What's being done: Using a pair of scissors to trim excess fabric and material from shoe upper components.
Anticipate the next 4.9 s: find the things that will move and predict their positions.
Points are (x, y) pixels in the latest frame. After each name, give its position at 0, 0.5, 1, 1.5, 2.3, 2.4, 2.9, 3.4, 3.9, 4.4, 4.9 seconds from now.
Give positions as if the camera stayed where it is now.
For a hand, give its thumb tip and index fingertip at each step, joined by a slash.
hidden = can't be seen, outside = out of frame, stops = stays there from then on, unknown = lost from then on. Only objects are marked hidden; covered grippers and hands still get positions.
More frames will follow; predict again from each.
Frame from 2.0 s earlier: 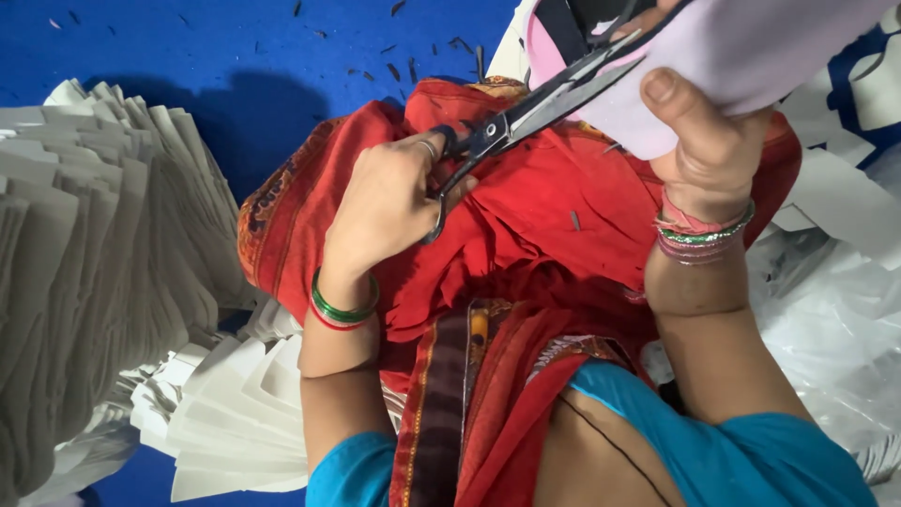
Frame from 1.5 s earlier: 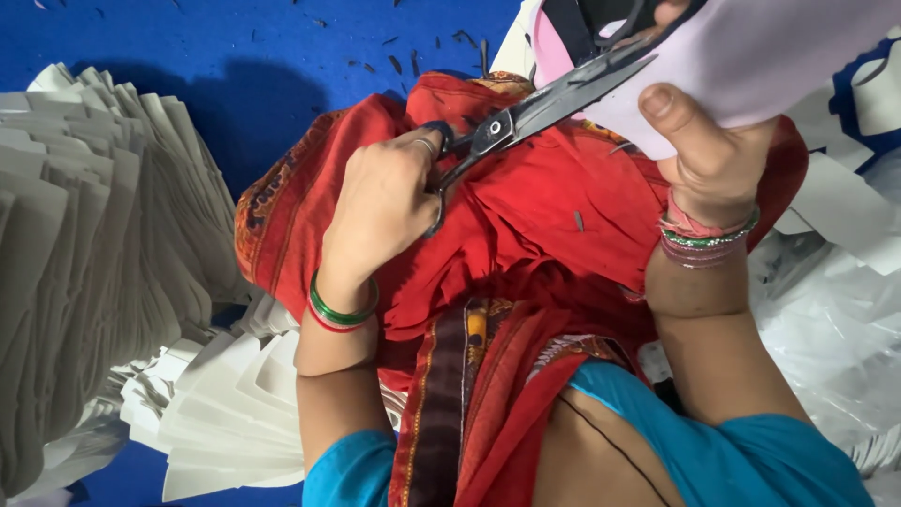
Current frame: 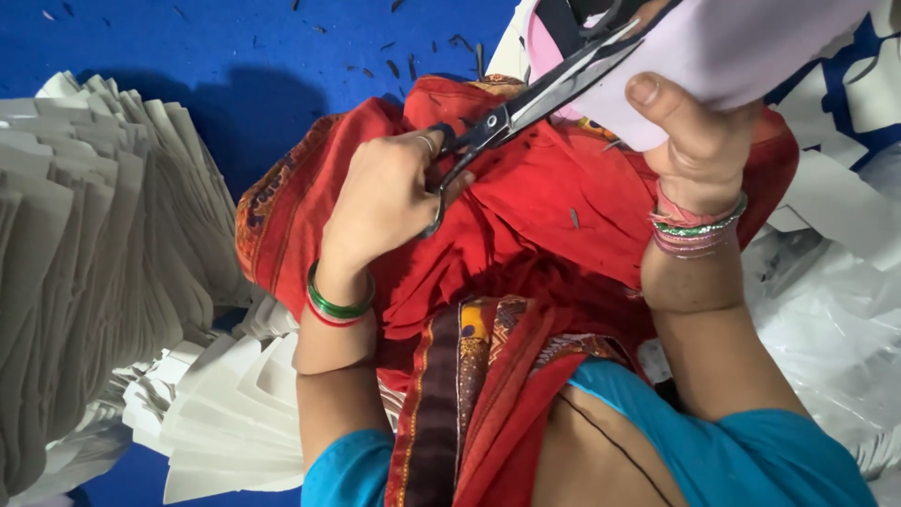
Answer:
large black-handled scissors: (494, 123) (501, 111) (433, 106) (500, 96) (505, 102) (508, 99) (514, 102) (510, 99) (420, 78) (479, 88) (495, 100)
lilac and black shoe upper: (732, 49) (731, 51) (612, 78) (748, 53) (734, 64) (727, 65) (723, 59) (709, 53) (621, 73) (728, 52) (748, 64)
left hand: (468, 177)/(435, 166) (463, 165)/(436, 165) (501, 126)/(473, 97) (431, 142)/(434, 108) (429, 148)/(432, 142) (441, 153)/(442, 135) (461, 158)/(444, 152) (493, 152)/(458, 161) (497, 101)/(468, 53) (478, 139)/(442, 101) (429, 154)/(434, 112)
right hand: (643, 91)/(659, 31) (629, 83)/(646, 40) (599, 110)/(560, 48) (683, 58)/(690, 22) (654, 62)/(669, 14) (641, 63)/(652, 19) (616, 56)/(626, 14) (601, 56)/(623, 18) (684, 87)/outside (661, 65)/(652, 8) (649, 62)/(654, 4)

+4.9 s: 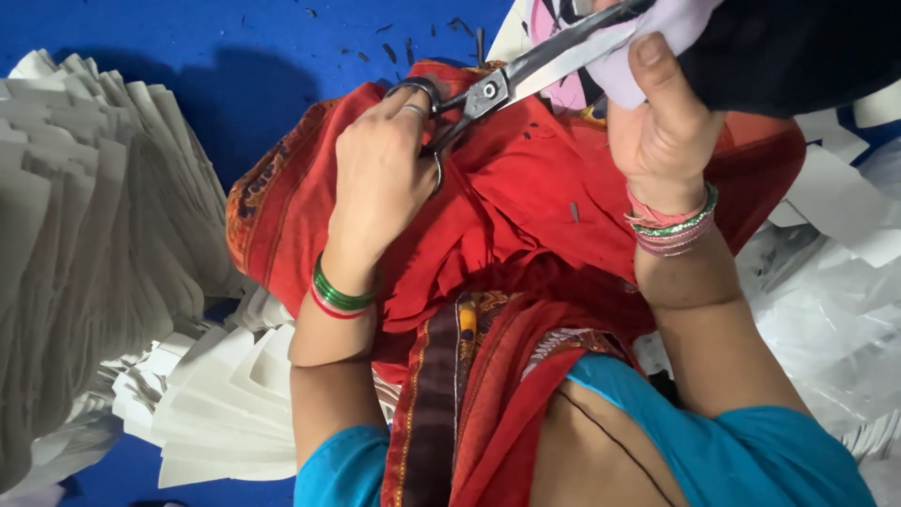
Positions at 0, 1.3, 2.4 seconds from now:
large black-handled scissors: (490, 92) (525, 93) (465, 76)
lilac and black shoe upper: (746, 49) (666, 42) (608, 81)
left hand: (423, 148)/(428, 104) (469, 151)/(462, 133) (388, 126)/(392, 105)
right hand: (645, 50)/outside (669, 18)/outside (697, 26)/(713, 14)

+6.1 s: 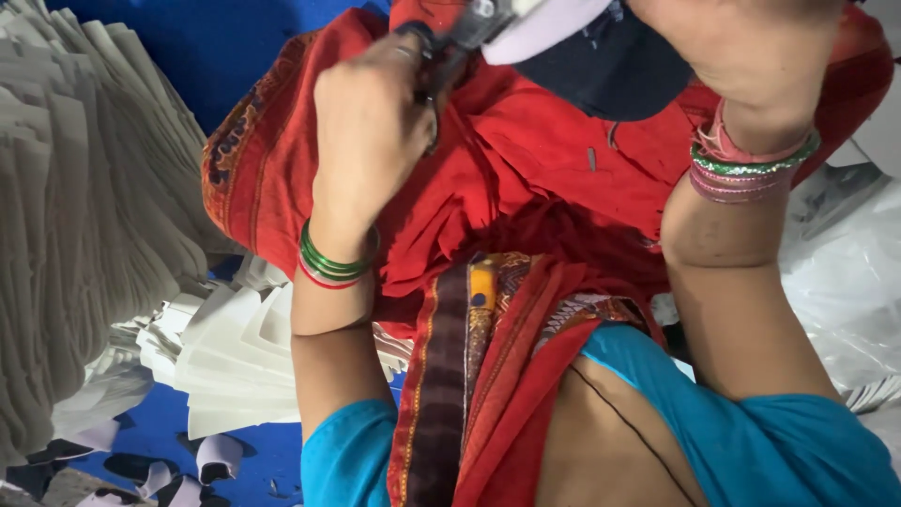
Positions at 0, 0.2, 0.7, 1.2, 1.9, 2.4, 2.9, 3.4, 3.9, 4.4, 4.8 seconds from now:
large black-handled scissors: (479, 17) (415, 71) (368, 28) (329, 54) (391, 14) (444, 47) (459, 56) (480, 61) (489, 62) (502, 64) (515, 65)
lilac and black shoe upper: hidden (575, 59) (504, 9) (543, 76) (571, 115) (623, 79) (625, 103) (622, 117) (618, 119) (626, 118) (626, 117)
left hand: (426, 80)/(412, 71) (460, 21)/outside (498, 21)/(459, 28) (437, 55)/outside (505, 70)/(498, 60) (388, 59)/outside (353, 55)/outside (360, 56)/(367, 6) (399, 68)/(399, 31) (420, 109)/(426, 73) (439, 100)/(430, 73)

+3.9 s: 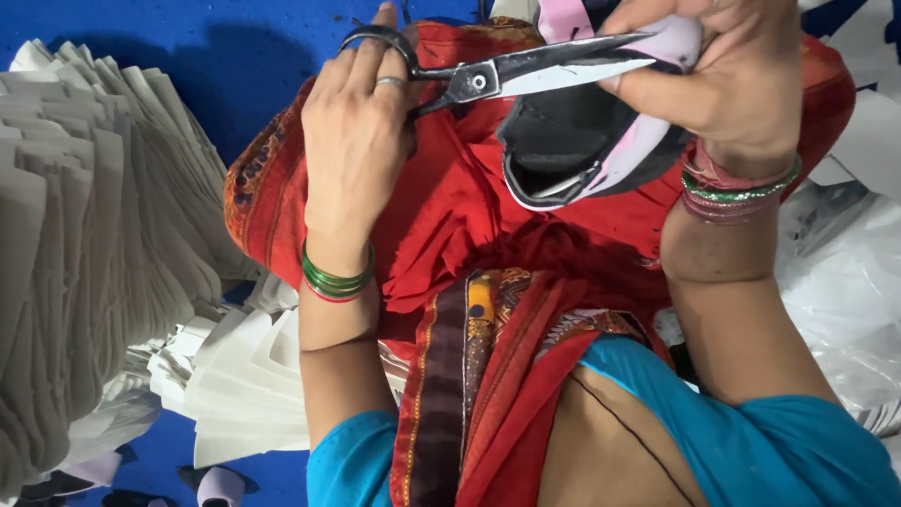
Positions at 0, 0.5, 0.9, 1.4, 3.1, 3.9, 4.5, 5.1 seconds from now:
large black-handled scissors: (479, 82) (491, 85) (503, 86) (511, 98) (433, 77) (519, 71) (459, 29) (441, 35)
lilac and black shoe upper: (598, 127) (605, 127) (605, 125) (599, 140) (539, 76) (764, 0) (755, 37) (754, 28)
left hand: (397, 90)/(396, 57) (417, 128)/(422, 95) (435, 119)/(426, 95) (450, 108)/(444, 67) (472, 67)/(465, 34) (551, 151)/(518, 123) (404, 48)/(366, 3) (435, 70)/(401, 67)
right hand: (613, 74)/(621, 47) (618, 72)/(616, 42) (605, 76)/(595, 49) (611, 94)/(601, 61) (593, 9)/(553, 6) (708, 6)/outside (632, 42)/outside (636, 22)/outside

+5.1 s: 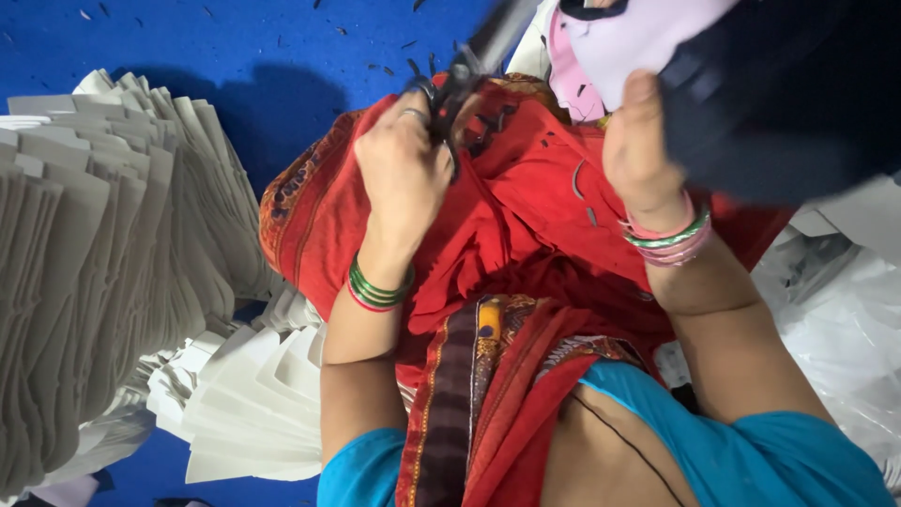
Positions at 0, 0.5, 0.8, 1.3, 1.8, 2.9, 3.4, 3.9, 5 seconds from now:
large black-handled scissors: (463, 75) (396, 59) (425, 63) (423, 90) (408, 90) (513, 108) (529, 101) (475, 73) (495, 90)
lilac and black shoe upper: (746, 85) (617, 111) (569, 121) (580, 97) (596, 82) (643, 73) (631, 76) (639, 71) (679, 70)
left hand: (456, 105)/(425, 101) (467, 71)/(452, 55) (448, 72)/(425, 70) (483, 94)/(468, 64) (495, 103)/(483, 75) (480, 152)/(472, 109) (476, 152)/(472, 117) (486, 123)/(444, 130) (421, 142)/(424, 124)
right hand: (640, 73)/(637, 25) (611, 135)/(590, 104) (638, 181)/(579, 125) (607, 80)/(594, 29) (611, 88)/(590, 39) (690, 44)/(709, 16) (678, 48)/(677, 30) (700, 123)/(723, 21) (708, 59)/(738, 22)

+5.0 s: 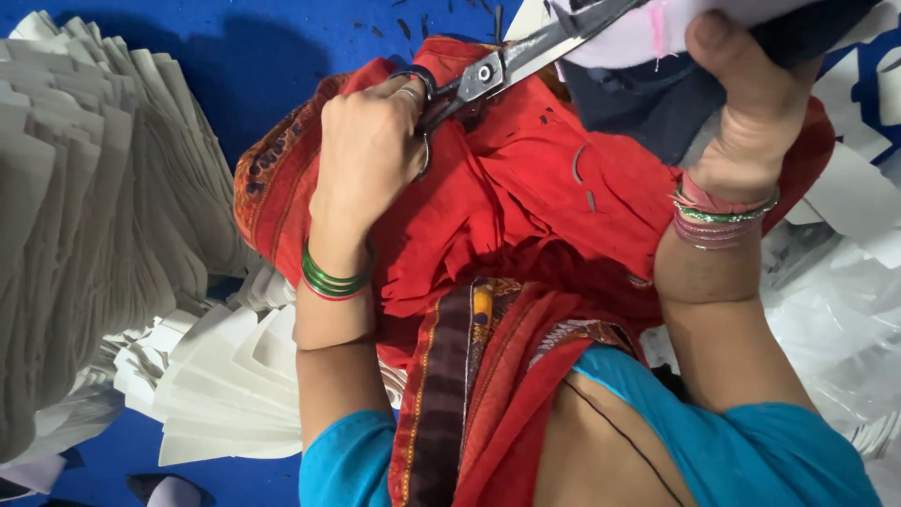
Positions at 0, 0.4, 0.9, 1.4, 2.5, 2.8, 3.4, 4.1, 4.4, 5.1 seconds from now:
large black-handled scissors: (486, 75) (478, 79) (486, 86) (459, 80) (466, 111) (464, 98) (417, 58) (432, 72) (460, 125) (461, 134)
lilac and black shoe upper: (676, 59) (667, 62) (665, 56) (655, 64) (671, 70) (655, 74) (646, 72) (607, 99) (642, 85) (653, 74)
left hand: (407, 128)/(411, 108) (404, 138)/(414, 95) (460, 135)/(413, 133) (405, 135)/(395, 114) (393, 149)/(393, 131) (394, 118)/(398, 94) (405, 99)/(385, 88) (417, 123)/(384, 117) (395, 167)/(406, 135) (380, 170)/(398, 147)
right hand: (705, 49)/(737, 11) (681, 47)/(719, 6) (657, 58)/(697, 10) (672, 50)/outside (625, 88)/(638, 55) (629, 74)/(666, 28) (649, 63)/(695, 22) (663, 63)/(689, 8) (670, 68)/(713, 13) (653, 90)/(707, 38)

